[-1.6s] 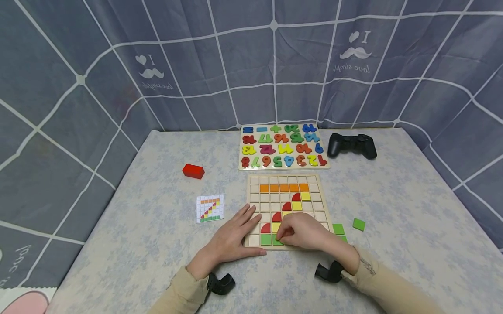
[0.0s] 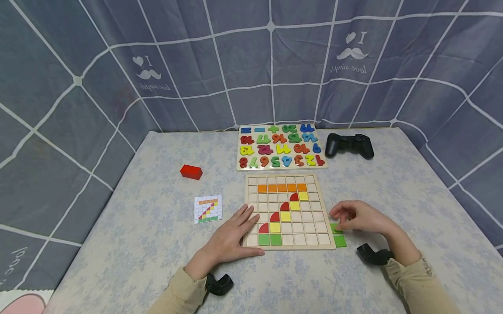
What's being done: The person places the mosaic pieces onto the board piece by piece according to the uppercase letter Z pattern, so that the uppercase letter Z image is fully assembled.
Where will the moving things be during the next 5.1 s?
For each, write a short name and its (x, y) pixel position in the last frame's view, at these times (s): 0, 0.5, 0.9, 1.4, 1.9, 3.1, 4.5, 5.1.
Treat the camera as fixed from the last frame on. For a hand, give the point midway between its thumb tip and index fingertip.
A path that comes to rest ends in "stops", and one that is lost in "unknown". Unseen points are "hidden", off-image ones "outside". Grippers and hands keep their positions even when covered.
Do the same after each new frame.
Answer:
green square mosaic tile: (336, 229) (336, 229) (336, 229) (337, 229) (306, 232) (287, 240) stops
right hand: (331, 222) (332, 225) (332, 227) (336, 230) (307, 233) (315, 235) (336, 239) (338, 242)

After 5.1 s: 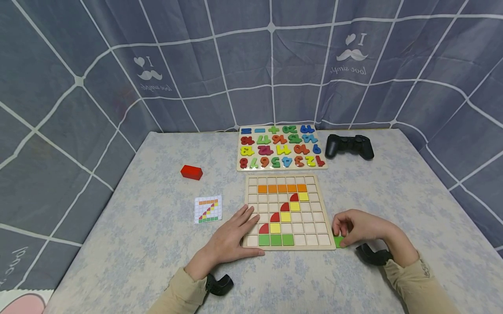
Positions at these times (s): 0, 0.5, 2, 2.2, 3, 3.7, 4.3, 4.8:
green square mosaic tile: (339, 242) (339, 235) (300, 240) stops
green square mosaic tile: (361, 225) (361, 225) (361, 225) hidden hidden (359, 227) (358, 228) (315, 236)
right hand: (338, 242) (338, 237) (305, 232) (315, 227) (346, 226) (354, 224) (353, 228) (316, 235)

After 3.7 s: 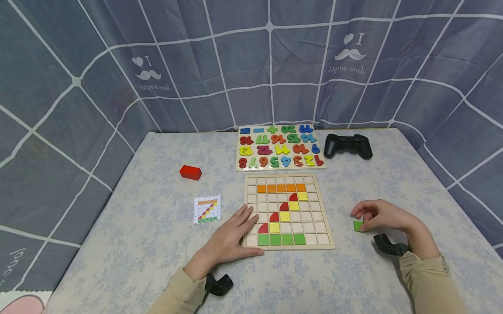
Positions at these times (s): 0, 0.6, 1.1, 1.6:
green square mosaic tile: (358, 226) (357, 227) (314, 235) hidden
right hand: (353, 223) (352, 227) (315, 234) unknown

